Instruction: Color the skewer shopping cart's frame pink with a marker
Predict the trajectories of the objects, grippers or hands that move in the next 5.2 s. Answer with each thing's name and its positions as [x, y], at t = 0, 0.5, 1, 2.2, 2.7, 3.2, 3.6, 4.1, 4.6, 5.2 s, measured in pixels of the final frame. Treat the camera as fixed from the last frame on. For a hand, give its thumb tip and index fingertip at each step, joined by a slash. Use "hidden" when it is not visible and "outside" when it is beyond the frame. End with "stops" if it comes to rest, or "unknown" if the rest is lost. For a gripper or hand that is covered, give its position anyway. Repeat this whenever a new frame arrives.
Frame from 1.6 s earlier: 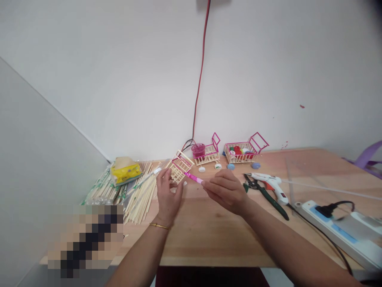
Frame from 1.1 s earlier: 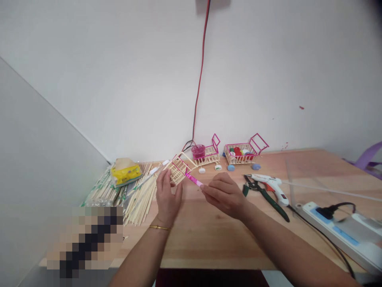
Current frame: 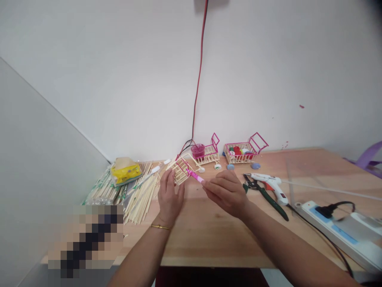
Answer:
skewer shopping cart with white wheels: [181, 171] [183, 170] [187, 172] [189, 173] [191, 173] [184, 171] [179, 169] stops
pink and white marker: [198, 178] [196, 180] [196, 174] [196, 173] [207, 169] [222, 168] [202, 179] [201, 178] [197, 180] [198, 181]
left hand: [182, 184]/[175, 170] [182, 184]/[175, 170] [186, 186]/[181, 172] [188, 187]/[184, 173] [186, 187]/[185, 173] [181, 184]/[177, 170] [180, 182]/[173, 168] stops
right hand: [206, 190]/[201, 185] [205, 190]/[200, 188] [206, 186]/[201, 181] [205, 185]/[202, 181] [216, 175]/[214, 174] [230, 171]/[228, 170] [210, 187]/[205, 183] [206, 188]/[202, 183] [204, 190]/[200, 187] [204, 191]/[200, 188]

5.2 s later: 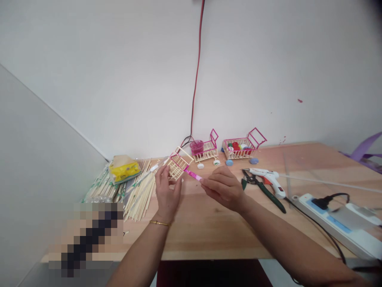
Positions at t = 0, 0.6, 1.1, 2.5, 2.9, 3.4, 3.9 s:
skewer shopping cart with white wheels: [178, 164] [178, 164] [192, 188] [190, 199] [186, 189] [182, 184] [183, 184]
pink and white marker: [197, 177] [208, 167] [221, 158] [222, 161] [221, 151] [195, 141] [196, 141]
left hand: [179, 178]/[170, 165] [176, 176]/[167, 165] [177, 180]/[181, 174] [181, 185]/[188, 180] [177, 179]/[183, 175] [174, 176]/[180, 173] [175, 177]/[180, 173]
right hand: [204, 187]/[200, 184] [218, 172]/[215, 168] [230, 158]/[227, 154] [231, 160]/[227, 159] [225, 150]/[224, 148] [195, 140]/[196, 141] [196, 141]/[196, 142]

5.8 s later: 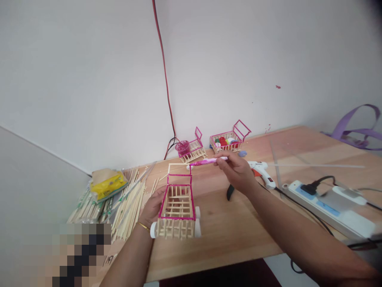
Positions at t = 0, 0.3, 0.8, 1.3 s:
pink and white marker: [209, 161] [210, 162] [210, 164] [208, 171]
right hand: [218, 160]/[215, 158] [219, 162]/[216, 160] [217, 165]/[213, 163] [216, 172]/[213, 173]

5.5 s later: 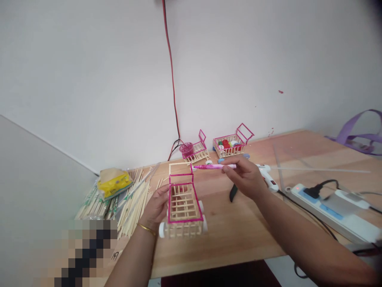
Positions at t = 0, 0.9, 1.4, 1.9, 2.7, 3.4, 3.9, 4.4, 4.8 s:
skewer shopping cart with white wheels: [183, 206] [198, 197] [196, 194] [190, 186] [189, 183] [190, 183] [189, 182] [199, 212] [203, 217]
pink and white marker: [214, 167] [211, 169] [205, 174] [207, 173] [216, 175] [217, 172] [219, 170] [212, 172] [209, 173]
left hand: [172, 193]/[177, 188] [182, 195]/[184, 186] [183, 197]/[186, 187] [183, 195]/[184, 185] [182, 196]/[183, 185] [182, 197]/[184, 185] [180, 195]/[181, 184] [179, 197]/[184, 191] [183, 200]/[188, 195]
right hand: [224, 167]/[222, 165] [218, 175]/[212, 173] [212, 182]/[208, 180] [214, 181]/[208, 180] [222, 174]/[221, 174] [224, 171]/[222, 172] [227, 166]/[225, 166] [221, 176]/[219, 171] [220, 177]/[217, 173]

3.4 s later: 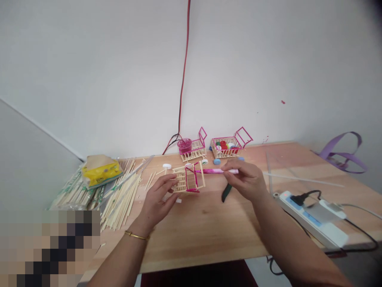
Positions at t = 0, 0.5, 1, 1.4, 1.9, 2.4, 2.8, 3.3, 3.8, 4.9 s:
skewer shopping cart with white wheels: [187, 179] [186, 179] [193, 210] [196, 215] stops
pink and white marker: [217, 171] [219, 169] [212, 171] [209, 171] [211, 171] [212, 172] [212, 173] [212, 176] [213, 176] [212, 179]
left hand: [177, 193]/[180, 181] [176, 191]/[178, 180] [174, 193]/[179, 187] [178, 196]/[183, 191] stops
right hand: [225, 171]/[222, 172] [228, 167]/[226, 167] [222, 176]/[219, 171] [220, 177]/[218, 172] [221, 176]/[218, 172] [223, 176]/[221, 173] [221, 177]/[220, 175] [221, 178]/[219, 177] [222, 178]/[220, 177] [221, 181]/[219, 181]

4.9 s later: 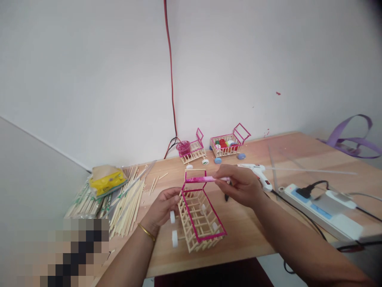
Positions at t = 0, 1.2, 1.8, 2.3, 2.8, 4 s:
skewer shopping cart with white wheels: [198, 216] [195, 205] [184, 180] [178, 181] [179, 181] [183, 197]
pink and white marker: [208, 179] [205, 171] [213, 160] [210, 161] [200, 168] [194, 169]
left hand: [180, 199]/[185, 193] [177, 195]/[180, 186] [175, 189]/[168, 173] [170, 192]/[162, 171] [171, 190]/[166, 169] [170, 196]/[175, 181]
right hand: [217, 180]/[215, 181] [216, 177]/[213, 174] [218, 162]/[217, 159] [215, 161]/[214, 160] [205, 168]/[204, 166] [197, 168]/[195, 168]

